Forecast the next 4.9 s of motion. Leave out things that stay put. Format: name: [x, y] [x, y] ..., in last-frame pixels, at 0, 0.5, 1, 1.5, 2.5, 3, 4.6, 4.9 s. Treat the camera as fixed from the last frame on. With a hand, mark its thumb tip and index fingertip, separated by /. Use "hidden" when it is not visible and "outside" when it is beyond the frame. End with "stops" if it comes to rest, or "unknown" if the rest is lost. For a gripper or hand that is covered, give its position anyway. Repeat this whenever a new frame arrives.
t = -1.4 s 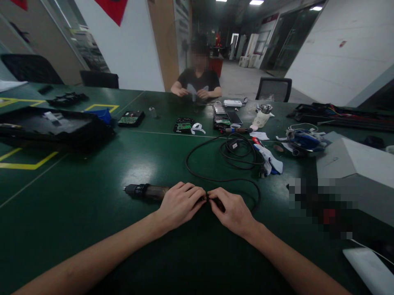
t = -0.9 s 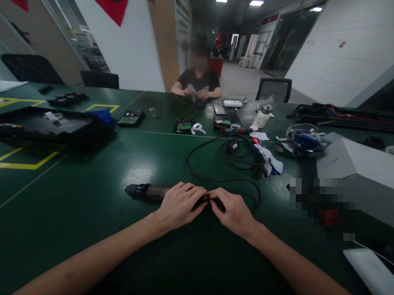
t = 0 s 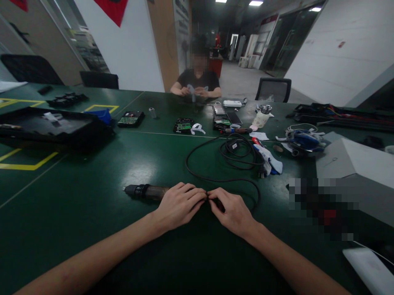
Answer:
black electric screwdriver: [159, 193] [159, 193] [159, 194] [159, 194] [159, 193] [159, 194] [10, 213] [33, 210]
black power cord: [220, 181] [220, 181] [221, 181] [220, 181] [220, 181] [220, 182] [150, 181] [175, 172]
left hand: [203, 202]/[206, 196] [204, 200]/[203, 195] [204, 202]/[206, 195] [204, 200]/[204, 196] [204, 201]/[207, 195] [204, 201]/[207, 196] [99, 207]/[102, 201] [141, 213]/[143, 209]
right hand: [212, 202]/[208, 198] [213, 202]/[208, 199] [212, 202]/[208, 199] [213, 202]/[208, 199] [212, 202]/[208, 199] [211, 202]/[208, 199] [218, 202]/[210, 198] [211, 209]/[202, 204]

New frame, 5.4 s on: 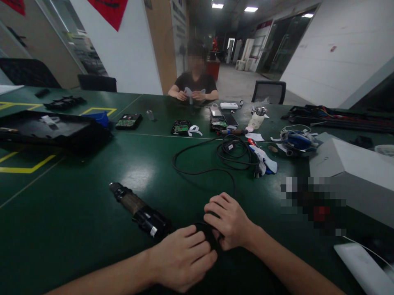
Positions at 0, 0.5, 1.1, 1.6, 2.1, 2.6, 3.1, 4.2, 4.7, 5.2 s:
black electric screwdriver: [140, 211] [140, 208] [147, 188] [147, 187] [153, 191] stops
black power cord: [203, 171] [201, 174] [207, 172] [207, 176] [213, 178] stops
left hand: [204, 265]/[214, 257] [154, 229]/[165, 210] [184, 204]/[189, 194] [190, 189]/[193, 182] [197, 200]/[199, 193] stops
right hand: [212, 229]/[205, 220] [207, 214]/[199, 208] [215, 206]/[206, 203] [205, 208]/[195, 200] [209, 199]/[202, 195] [209, 194]/[202, 192] [210, 198]/[202, 191] [207, 199]/[202, 194] stops

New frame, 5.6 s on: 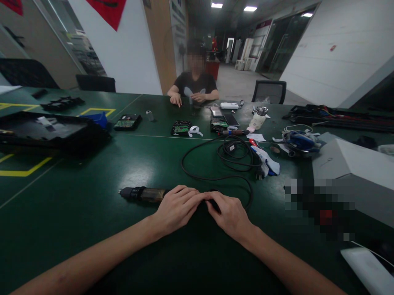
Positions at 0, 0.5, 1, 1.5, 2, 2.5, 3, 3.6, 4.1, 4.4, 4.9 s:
left hand: [198, 203]/[209, 194] [201, 202]/[208, 189] [200, 204]/[210, 190] [200, 201]/[209, 188] stops

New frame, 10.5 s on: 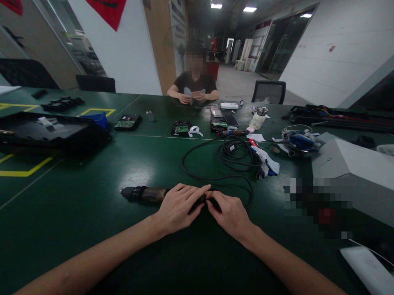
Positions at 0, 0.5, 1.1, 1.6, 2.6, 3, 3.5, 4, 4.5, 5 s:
black electric screwdriver: [156, 195] [156, 196] [156, 196] [157, 195] [157, 195] [157, 196] [157, 196] [156, 195] [136, 196] [38, 199]
black power cord: [215, 179] [216, 180] [216, 180] [216, 180] [216, 180] [215, 180] [216, 180] [216, 180] [205, 183] [165, 181]
left hand: [201, 202]/[210, 186] [201, 201]/[210, 186] [201, 202]/[211, 187] [201, 201]/[210, 186] [201, 201]/[210, 185] [201, 202]/[211, 185] [201, 201]/[211, 187] [202, 200]/[209, 187] [178, 203]/[185, 198] [94, 195]/[102, 187]

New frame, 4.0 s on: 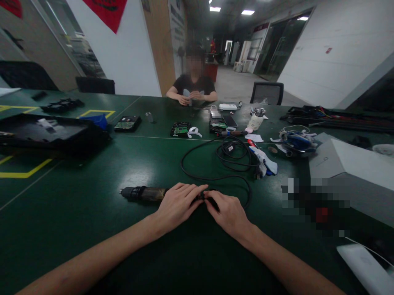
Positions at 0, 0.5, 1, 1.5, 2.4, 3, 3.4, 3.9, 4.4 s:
black electric screwdriver: [156, 195] [135, 196] [38, 199] [29, 195] [129, 199] [149, 199] [147, 198] [153, 199] [153, 200]
black power cord: [214, 179] [204, 183] [165, 181] [148, 179] [201, 159] [211, 184] [211, 184] [213, 188] [215, 183]
left hand: [201, 200]/[207, 187] [177, 203]/[184, 198] [94, 195]/[102, 187] [91, 193]/[89, 191] [219, 223]/[222, 221] [189, 223]/[192, 220] [181, 208]/[188, 197] [196, 202]/[198, 195] [197, 205]/[200, 197]
right hand: [208, 201]/[205, 197] [211, 206]/[204, 200] [213, 204]/[205, 198] [211, 203]/[204, 201] [222, 212]/[214, 206] [202, 221]/[198, 219] [203, 212]/[199, 208] [206, 205]/[199, 199] [208, 201]/[204, 197]

